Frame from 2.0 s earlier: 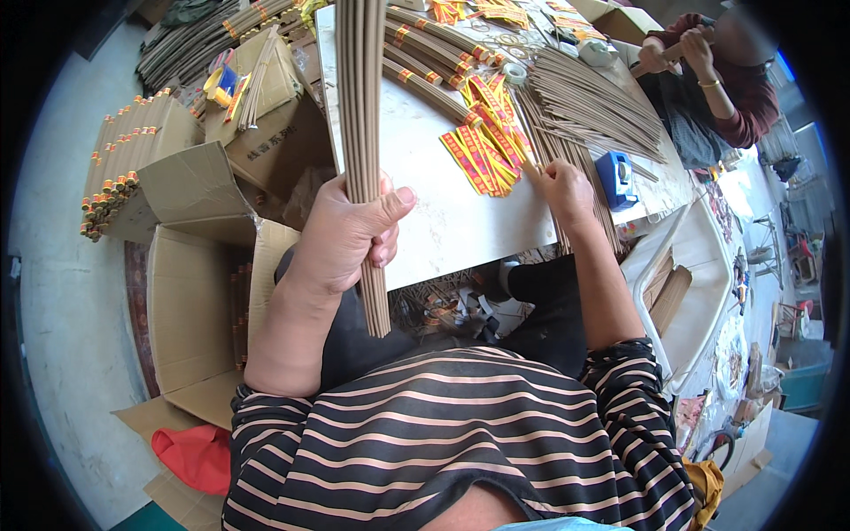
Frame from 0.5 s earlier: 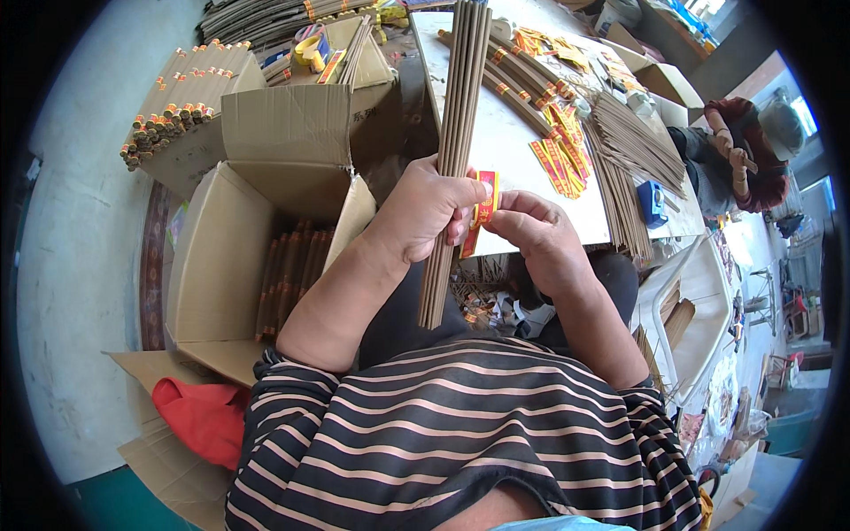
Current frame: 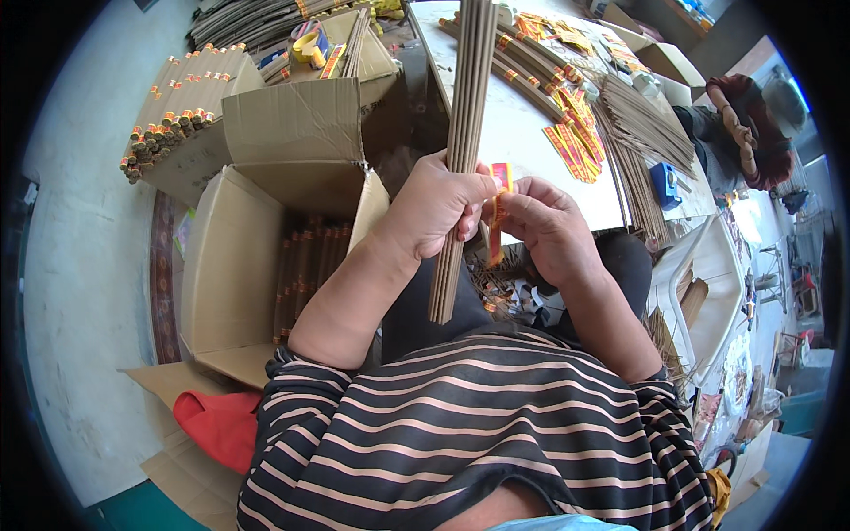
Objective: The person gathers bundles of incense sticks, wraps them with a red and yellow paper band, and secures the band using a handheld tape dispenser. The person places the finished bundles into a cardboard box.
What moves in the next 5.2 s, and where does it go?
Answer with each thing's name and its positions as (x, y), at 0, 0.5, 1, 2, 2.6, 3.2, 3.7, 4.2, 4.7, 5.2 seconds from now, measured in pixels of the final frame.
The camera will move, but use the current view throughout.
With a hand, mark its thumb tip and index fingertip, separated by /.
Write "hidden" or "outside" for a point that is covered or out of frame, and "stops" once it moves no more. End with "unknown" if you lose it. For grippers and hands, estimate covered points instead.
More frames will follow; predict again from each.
bundle of brown incense sticks: (462, 159) (478, 239) (527, 263) (573, 261) (584, 260) (590, 260) (587, 260) (583, 253) (588, 254) (595, 266)
red and yellow paper band: (498, 210) (480, 248) (530, 267) (579, 262) (603, 293) (591, 267) (589, 266) (584, 259) (589, 259) (596, 273)
left hand: (498, 181)/(487, 181) (496, 271)/(492, 260) (547, 287)/(535, 282) (586, 291)/(579, 280) (588, 260)/(588, 278) (582, 251)/(584, 286) (581, 252)/(582, 287) (583, 249)/(580, 276) (589, 255)/(571, 243) (595, 259)/(565, 234)
right hand: (511, 193)/(503, 198) (486, 250)/(493, 258) (534, 273)/(548, 278) (587, 264)/(593, 275) (586, 266)/(594, 277) (591, 272)/(598, 278) (589, 274)/(592, 277) (584, 271)/(587, 273) (591, 271)/(583, 280) (604, 279)/(586, 263)

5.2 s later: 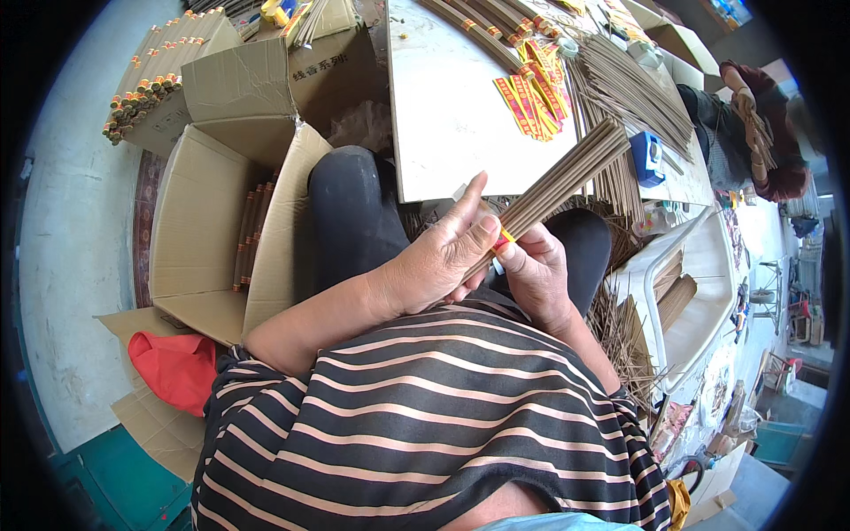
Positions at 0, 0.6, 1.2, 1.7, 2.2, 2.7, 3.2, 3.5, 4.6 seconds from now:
bundle of brown incense sticks: (503, 231) (516, 245) (509, 231) (511, 226) (504, 209) (500, 203) (499, 201) (505, 201) (522, 145)
red and yellow paper band: (503, 240) (504, 250) (487, 231) (488, 236) (499, 232) (495, 211) (493, 208) (495, 214) (519, 165)
left hand: (493, 221)/(482, 191) (499, 223)/(506, 270) (492, 231)/(495, 258) (492, 246)/(500, 208) (478, 242)/(496, 186) (490, 238)/(496, 175) (492, 243)/(505, 182) (492, 232)/(514, 193) (505, 150)/(533, 166)
right hand: (508, 248)/(489, 226) (511, 266)/(499, 224) (506, 239)/(505, 222) (506, 233)/(508, 218) (505, 209)/(502, 210) (498, 214)/(503, 194) (502, 220)/(504, 181) (505, 226)/(511, 180) (520, 175)/(537, 168)

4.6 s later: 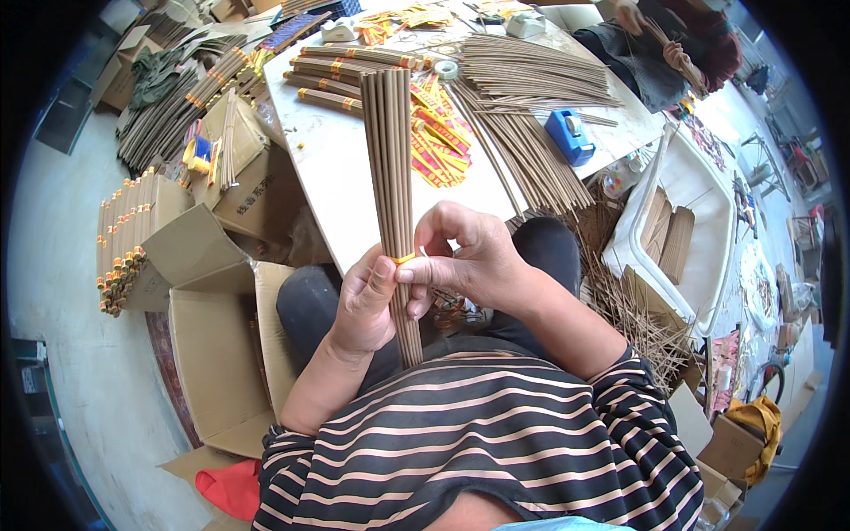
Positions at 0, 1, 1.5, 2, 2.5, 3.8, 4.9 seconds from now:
bundle of brown incense sticks: (397, 239) (527, 157) (530, 162) (521, 168) (500, 167) (471, 210) (467, 204)
red and yellow paper band: (402, 259) (535, 149) (538, 157) (526, 161) (504, 158) (470, 210) (468, 202)
left hand: (379, 259)/(419, 249) (527, 141)/(540, 159) (530, 147)/(541, 166) (519, 150)/(529, 169) (495, 149)/(509, 166) (498, 218)/(482, 217) (475, 221)/(455, 211)
right hand: (406, 269)/(424, 248) (577, 138)/(576, 141) (580, 150)/(581, 155) (580, 151)/(582, 156) (577, 148)/(580, 154) (493, 230)/(495, 231) (473, 215)/(494, 219)

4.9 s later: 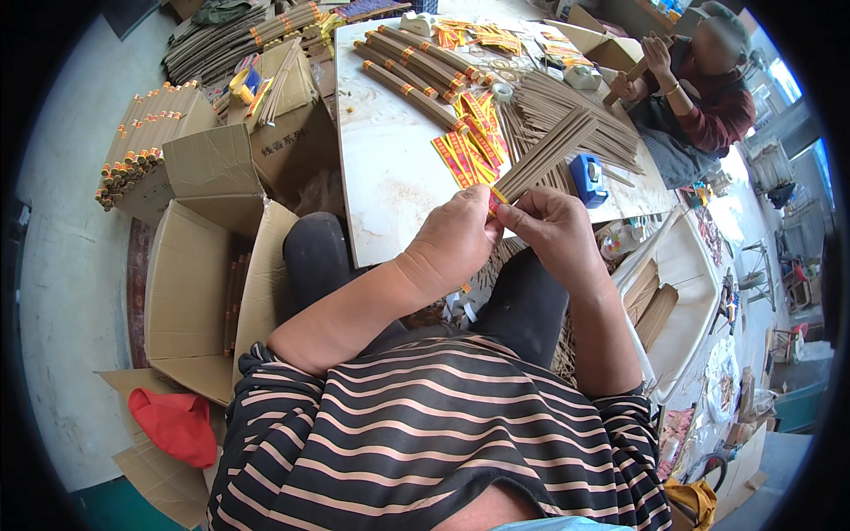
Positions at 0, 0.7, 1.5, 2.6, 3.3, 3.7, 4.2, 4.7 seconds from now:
bundle of brown incense sticks: (495, 202) (492, 210) (493, 214) (497, 213) (441, 139) (416, 126) (444, 142) (438, 220)
red and yellow paper band: (497, 200) (497, 211) (496, 216) (496, 216) (443, 137) hidden hidden hidden
left hand: (497, 219)/(482, 206) (499, 211)/(501, 232) (489, 203)/(503, 226) (482, 182)/(523, 196) (439, 139)/(467, 141) (454, 106)/(436, 111) (490, 110)/(466, 118) (446, 75)/(426, 93)
right hand: (500, 210)/(514, 222) (495, 218)/(514, 232) (495, 223)/(509, 232) (511, 220)/(499, 204) (479, 191)/(477, 198) (458, 200)/(456, 206) (409, 188)/(416, 173) (402, 242)/(425, 247)

